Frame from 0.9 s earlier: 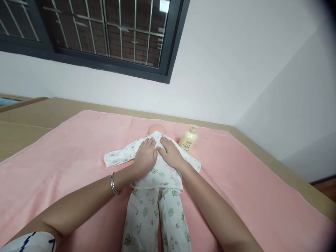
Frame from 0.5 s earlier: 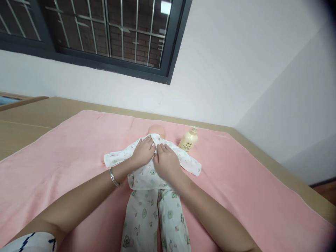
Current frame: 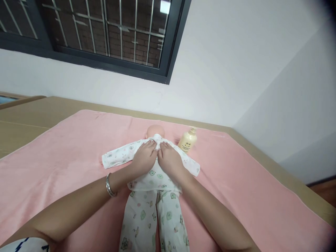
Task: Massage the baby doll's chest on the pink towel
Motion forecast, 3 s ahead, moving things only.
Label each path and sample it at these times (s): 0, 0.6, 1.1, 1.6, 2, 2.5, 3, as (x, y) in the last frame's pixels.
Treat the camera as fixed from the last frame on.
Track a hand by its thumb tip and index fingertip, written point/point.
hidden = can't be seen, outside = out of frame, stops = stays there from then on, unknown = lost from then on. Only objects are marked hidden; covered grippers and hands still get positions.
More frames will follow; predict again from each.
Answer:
left hand: (155, 148)/(158, 144) (156, 146)/(157, 140) (160, 151)/(158, 143) (151, 143)/(152, 139) (154, 147)/(155, 141) (155, 150)/(157, 143) (154, 147)/(154, 140)
right hand: (159, 149)/(159, 143) (157, 152)/(158, 143) (160, 147)/(157, 140) (155, 154)/(154, 147) (159, 149)/(160, 142) (160, 147)/(162, 141) (159, 146)/(161, 138)

